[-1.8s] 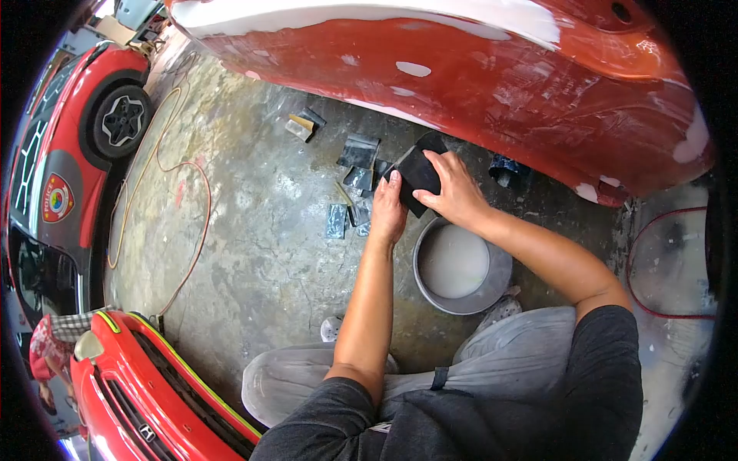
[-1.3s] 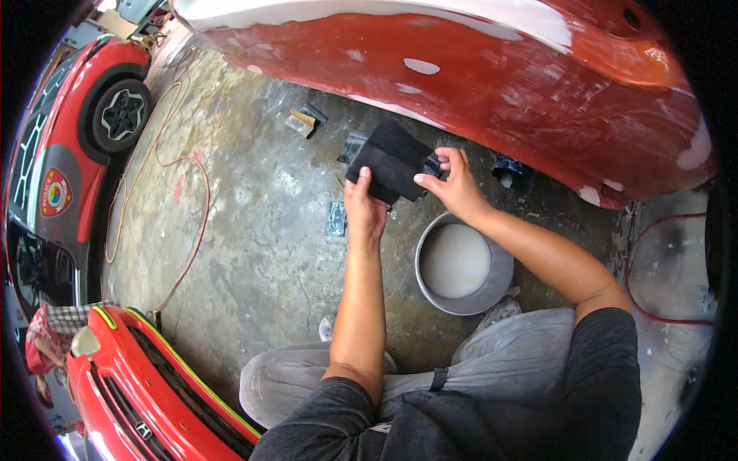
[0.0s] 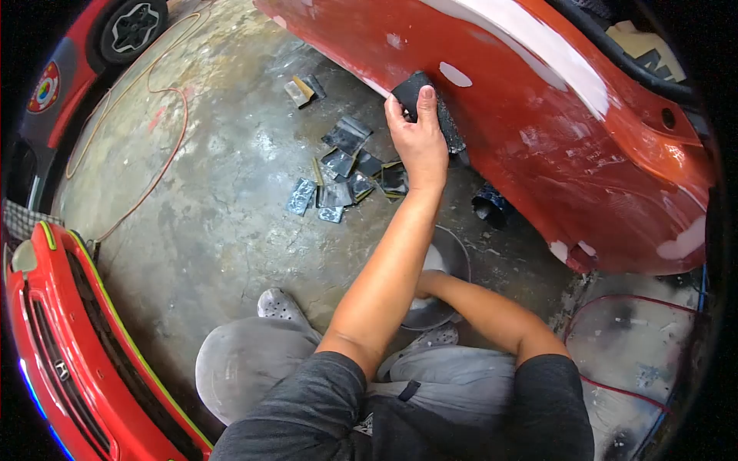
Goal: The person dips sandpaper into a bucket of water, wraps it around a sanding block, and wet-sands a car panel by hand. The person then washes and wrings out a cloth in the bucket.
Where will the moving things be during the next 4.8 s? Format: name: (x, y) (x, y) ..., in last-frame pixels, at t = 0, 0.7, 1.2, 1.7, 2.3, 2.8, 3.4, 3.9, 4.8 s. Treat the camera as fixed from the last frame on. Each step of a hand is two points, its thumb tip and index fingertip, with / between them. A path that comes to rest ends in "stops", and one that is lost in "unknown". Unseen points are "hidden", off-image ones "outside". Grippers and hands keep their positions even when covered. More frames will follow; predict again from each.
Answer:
black sanding block: (422, 106) (463, 96) (434, 71) (451, 87) (460, 103) (425, 68) (423, 67) (450, 90) (460, 96)
black sandpaper sheet: (424, 108) (463, 96) (434, 71) (451, 87) (460, 103) (425, 68) (423, 67) (450, 90) (460, 96)
left hand: (424, 88)/(415, 89) (488, 89)/(446, 80) (461, 68)/(420, 58) (471, 85)/(434, 73) (483, 95)/(444, 86) (453, 59)/(411, 54) (449, 60)/(406, 54) (477, 88)/(438, 76) (488, 93)/(445, 78)
right hand: (416, 294)/(418, 295) (486, 1)/outside (487, 7)/outside (487, 9)/outside (494, 11)/outside (504, 2)/outside (418, 312)/(420, 314) (499, 54)/(504, 84) outside

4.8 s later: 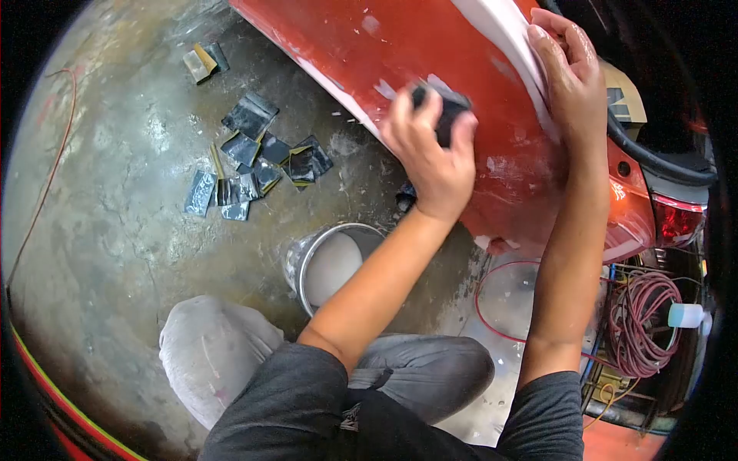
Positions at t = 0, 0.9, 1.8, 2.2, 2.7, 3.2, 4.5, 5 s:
black sanding block: (442, 114) (326, 17) (452, 104) (425, 89) (378, 44) (440, 100) (413, 79) (404, 83)
black sandpaper sheet: (442, 114) (326, 17) (449, 103) (422, 87) (376, 44) (437, 98) (410, 79) (401, 83)
left hand: (472, 116)/(432, 90) (326, 0)/(339, 22) (316, 61)/(320, 78) unknown
right hand: (539, 28)/(538, 20) (390, 78)/(329, 4) (481, 124)/(437, 88) (458, 116)/(414, 86) (419, 70)/(371, 41) (465, 121)/(429, 90) (442, 104)/(409, 74) (435, 106)/(398, 78)

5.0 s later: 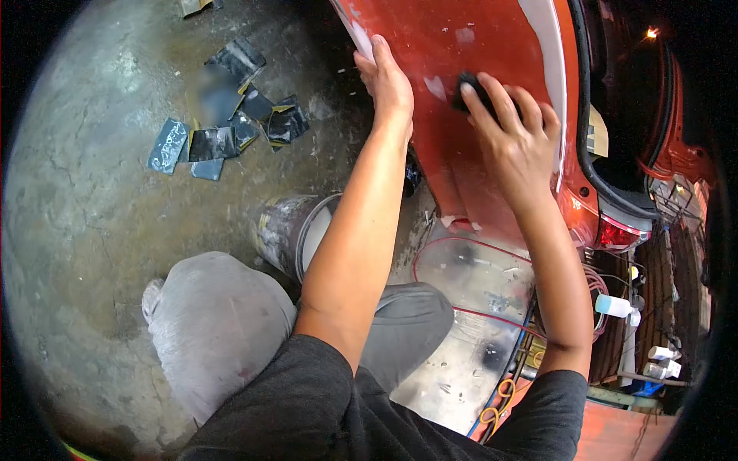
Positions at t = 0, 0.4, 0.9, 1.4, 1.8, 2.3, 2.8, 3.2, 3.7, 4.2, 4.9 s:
black sanding block: (470, 96) (487, 87) (497, 110) (473, 62) (363, 232) (313, 228) (372, 232) (374, 168) (350, 135) (355, 158) (367, 158)
black sandpaper sheet: (468, 95) (485, 85) (495, 109) (468, 58) (357, 229) (297, 222) (347, 223) (356, 157) (325, 124) (213, 102) (213, 102)
yellow-backed dark sandpaper sheet: (213, 143) (213, 143) (213, 143) (213, 143) (213, 143) (213, 143) (213, 143) (213, 143) (213, 143) (232, 136) (210, 140)
left hand: (374, 40)/(361, 46) (375, 40)/(359, 48) (378, 39)/(356, 49) (379, 43)/(358, 48) (479, 61)/outside (408, 123)/(358, 80) (361, 137)/(344, 125) (393, 153)/(360, 145) (319, 129)/(318, 126) (257, 149)/(235, 132) (216, 150)/(214, 150)
right hand: (486, 123)/(471, 92) (505, 117)/(487, 83) (501, 130)/(496, 103) (479, 87)/(473, 57) (368, 255)/(361, 233) (310, 244)/(304, 223) (366, 217)/(349, 208) (394, 147)/(366, 139) (363, 136)/(353, 127) (364, 142)/(351, 140) (370, 150)/(356, 148)

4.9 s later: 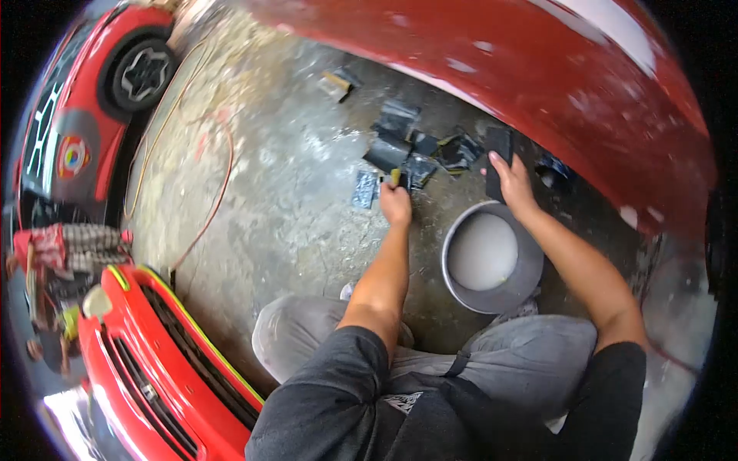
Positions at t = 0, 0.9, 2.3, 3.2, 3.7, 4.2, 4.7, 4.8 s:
black sanding block: (498, 161) (520, 177) (501, 184) (497, 163) (490, 183) (502, 197) (481, 138) (475, 124)
yellow-backed dark sandpaper sheet: (395, 181) (493, 274) (470, 174) (490, 159) (482, 165) (505, 192) (483, 140) (477, 126)
left hand: (394, 187)/(394, 187) (505, 264)/(504, 255) (476, 188)/(480, 166) (476, 159)/(484, 152) (472, 157)/(479, 154) (465, 156)/(469, 157) (403, 76)/(401, 78) (396, 75)/(400, 79)
right hand: (492, 152)/(487, 155) (517, 162)/(510, 164) (502, 178)/(494, 170) (492, 181)/(507, 145) (494, 171)/(496, 148) (497, 218)/(502, 190) (495, 261)/(503, 251) (500, 223)/(504, 198)

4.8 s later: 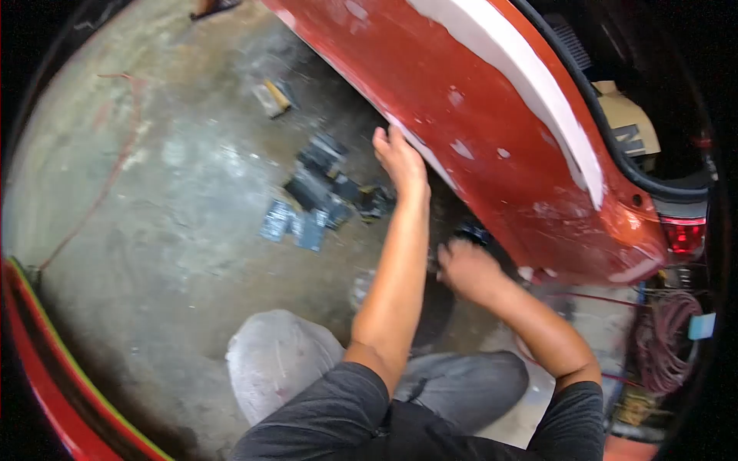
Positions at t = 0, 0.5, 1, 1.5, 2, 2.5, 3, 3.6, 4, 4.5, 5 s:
black sanding block: (464, 201) (477, 136) (463, 111) (507, 176) (482, 139) (492, 142) (515, 144) (511, 144) (493, 148) (507, 172) (464, 108)
yellow-backed dark sandpaper sheet: (463, 200) (476, 135) (461, 110) (505, 175) (481, 138) (491, 141) (514, 143) (510, 144) (492, 147) (506, 172) (463, 107)
left hand: (390, 126)/(379, 128) (415, 133)/(410, 131) stops
right hand: (445, 276)/(447, 256) (498, 160)/(476, 129) (487, 140)/(469, 112) (521, 186)/(501, 162) (506, 156)/(482, 134) (497, 157)/(489, 133) (512, 154)/(510, 128) (512, 156)/(505, 128) (505, 163)/(489, 138) (521, 187)/(507, 168) (473, 121)/(458, 95)

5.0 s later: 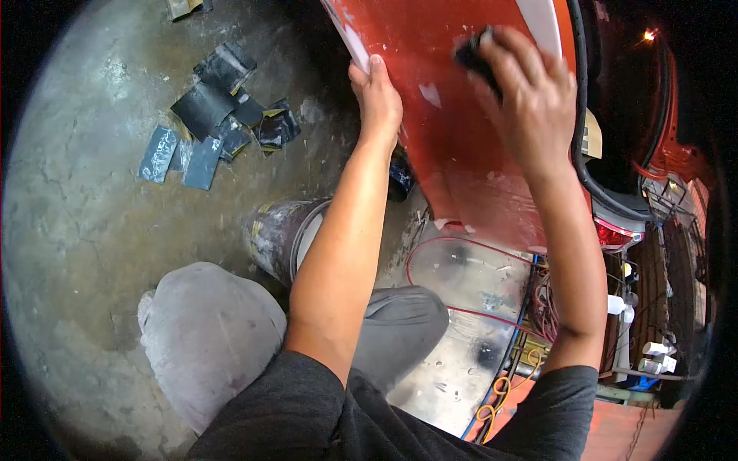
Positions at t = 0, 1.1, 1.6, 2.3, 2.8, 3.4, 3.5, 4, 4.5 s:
black sanding block: (480, 60) hidden hidden (421, 220) (451, 214) (473, 162) (475, 107) (483, 110) (504, 163)
yellow-backed dark sandpaper sheet: (479, 59) hidden hidden (421, 219) (451, 211) (472, 164) (475, 107) (483, 110) (502, 165)
left hand: (375, 58)/(358, 56) (473, 154)/(426, 82) (486, 187)/(489, 137) (478, 157)/(465, 123) (472, 220)/(469, 165) (471, 173)/(480, 153) (484, 121)/(474, 86) (489, 124)/(484, 91) (497, 168)/(515, 151)
right hand: (481, 77)/(484, 45) (288, 249)/(278, 224) (362, 253)/(349, 231) (424, 235)/(416, 211) (464, 175)/(447, 181) (357, 200)/(349, 172) (341, 194)/(342, 172) stops

